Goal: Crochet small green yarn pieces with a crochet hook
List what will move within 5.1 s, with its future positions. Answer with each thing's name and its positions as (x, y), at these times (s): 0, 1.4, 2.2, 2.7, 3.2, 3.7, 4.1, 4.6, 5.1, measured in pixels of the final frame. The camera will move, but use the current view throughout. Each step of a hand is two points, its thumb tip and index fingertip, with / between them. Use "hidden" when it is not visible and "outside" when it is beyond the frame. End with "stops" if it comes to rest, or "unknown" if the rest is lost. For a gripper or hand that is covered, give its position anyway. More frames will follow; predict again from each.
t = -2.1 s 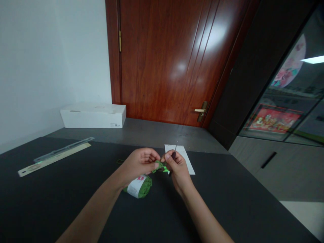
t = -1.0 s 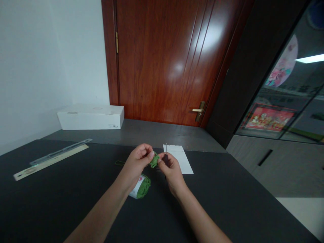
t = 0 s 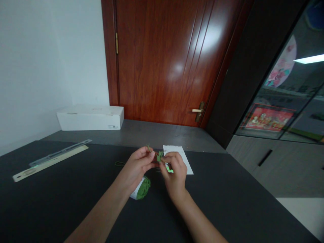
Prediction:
small green crocheted piece: (160, 157) (156, 160) (157, 164) (155, 160) (155, 160) (157, 159) (154, 158) (151, 155) (157, 160)
right hand: (161, 162)/(161, 163) (159, 161)/(161, 164) (159, 158)/(164, 163) (156, 159)/(158, 164) (156, 160)/(159, 164) (160, 155)/(159, 164) (161, 155)/(158, 158) (163, 157)/(160, 149) (161, 157)/(163, 161)

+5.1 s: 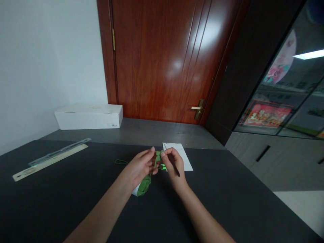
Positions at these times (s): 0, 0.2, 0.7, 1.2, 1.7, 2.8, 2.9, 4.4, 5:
small green crocheted piece: (158, 157) (158, 154) (159, 156) (162, 158) (167, 160) (153, 154) stops
dark-handled crochet hook: (173, 163) (173, 165) (176, 162) (177, 163) (175, 162) (179, 179) (176, 180) (175, 174) (175, 174)
left hand: (159, 150)/(158, 156) (164, 154)/(161, 154) (162, 155)/(161, 155) (162, 157)/(160, 157) (163, 155)/(164, 157) (155, 148)/(151, 150) stops
right hand: (161, 154)/(163, 158) (161, 153)/(163, 158) (163, 151)/(164, 159) (165, 152)/(164, 156) (161, 157)/(162, 161) (167, 160)/(160, 164) (163, 161)/(159, 164) (162, 160)/(160, 161) (162, 160)/(160, 162)

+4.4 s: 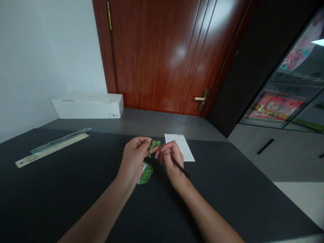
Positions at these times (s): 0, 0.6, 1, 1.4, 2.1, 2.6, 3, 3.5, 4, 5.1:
small green crocheted piece: (154, 145) (154, 145) (154, 145) (157, 143) (161, 143) (161, 141) (156, 144) (158, 145) (158, 146) (161, 142)
dark-handled crochet hook: (178, 165) (178, 165) (177, 165) (175, 168) (180, 149) (181, 151) (179, 159) (186, 144) (174, 143) (171, 144)
left hand: (156, 137)/(151, 141) (156, 139)/(151, 140) (155, 137)/(151, 140) (156, 139)/(153, 139) (160, 140)/(158, 142) (160, 140)/(158, 141) (157, 137)/(154, 138) (159, 141)/(159, 141) (157, 137)/(156, 136) (160, 142)/(158, 140)
right hand: (165, 150)/(162, 152) (165, 150)/(162, 152) (164, 150)/(162, 152) (163, 151)/(161, 153) (171, 141)/(171, 145) (172, 142)/(176, 147) (166, 151)/(168, 152) (174, 143)/(172, 147) (168, 141)/(171, 149) (159, 145)/(162, 145)

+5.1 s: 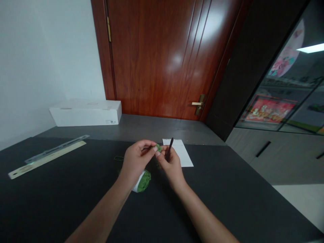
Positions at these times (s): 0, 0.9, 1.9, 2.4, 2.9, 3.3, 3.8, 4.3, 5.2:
small green crocheted piece: (158, 148) (160, 148) (151, 148) (148, 159) (149, 162) (150, 162) (152, 160) (158, 154) (161, 149)
dark-handled crochet hook: (169, 150) (173, 149) (176, 150) (186, 157) (188, 163) (190, 165) (193, 166) (195, 158) (196, 159)
left hand: (158, 149)/(156, 146) (160, 150)/(157, 150) (154, 151)/(151, 149) (154, 162)/(151, 154) (155, 166)/(154, 159) (156, 164)/(154, 159) (157, 160)/(155, 157) (158, 160)/(162, 156) (163, 151)/(163, 150)
right hand: (157, 152)/(160, 151) (163, 148)/(166, 151) (182, 140)/(177, 149) (180, 154)/(172, 155) (181, 163)/(173, 162) (182, 164)/(174, 162) (184, 166)/(177, 162) (188, 156)/(182, 154) (189, 156)/(183, 153)

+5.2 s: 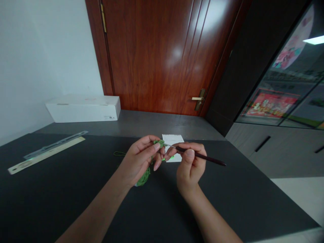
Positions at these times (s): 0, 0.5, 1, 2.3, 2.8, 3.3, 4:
small green crocheted piece: (159, 144) (159, 143) (159, 143) (158, 148) stops
dark-handled crochet hook: (196, 154) (196, 155) (190, 163) (175, 147) (171, 147) hidden hidden
left hand: (161, 146)/(162, 145) (162, 145)/(161, 147) (162, 145)/(160, 147) (155, 154)/(162, 156) (157, 157)/(165, 160) (154, 155)/(159, 156) (157, 154)/(160, 160)
right hand: (189, 151)/(182, 148) (188, 152)/(181, 148) (176, 157)/(171, 152) (173, 140)/(168, 145) (171, 140)/(168, 145) (163, 146)/(165, 153) (162, 145)/(165, 151)

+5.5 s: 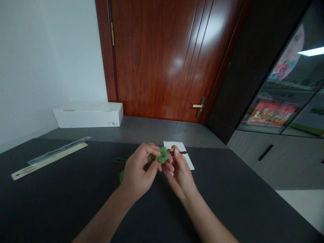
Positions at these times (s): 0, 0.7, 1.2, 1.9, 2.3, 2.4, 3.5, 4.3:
small green crocheted piece: (163, 155) (163, 149) (162, 148) (161, 152) (160, 153) (159, 153) (157, 155) (146, 151)
dark-handled crochet hook: (177, 153) (178, 151) (177, 152) (182, 154) (182, 154) (182, 154) (186, 151) (184, 144)
left hand: (159, 160)/(159, 158) (163, 154)/(161, 150) (162, 153)/(161, 151) (159, 149)/(158, 151) (161, 148)/(157, 151) (160, 148)/(157, 152) (164, 155)/(158, 155) (153, 153)/(151, 143)
right hand: (175, 149)/(171, 153) (177, 148)/(173, 150) (176, 148)/(172, 151) (178, 150)/(174, 152) (177, 151)/(174, 153) (177, 150)/(173, 153) (182, 148)/(178, 152) (178, 144)/(179, 155)

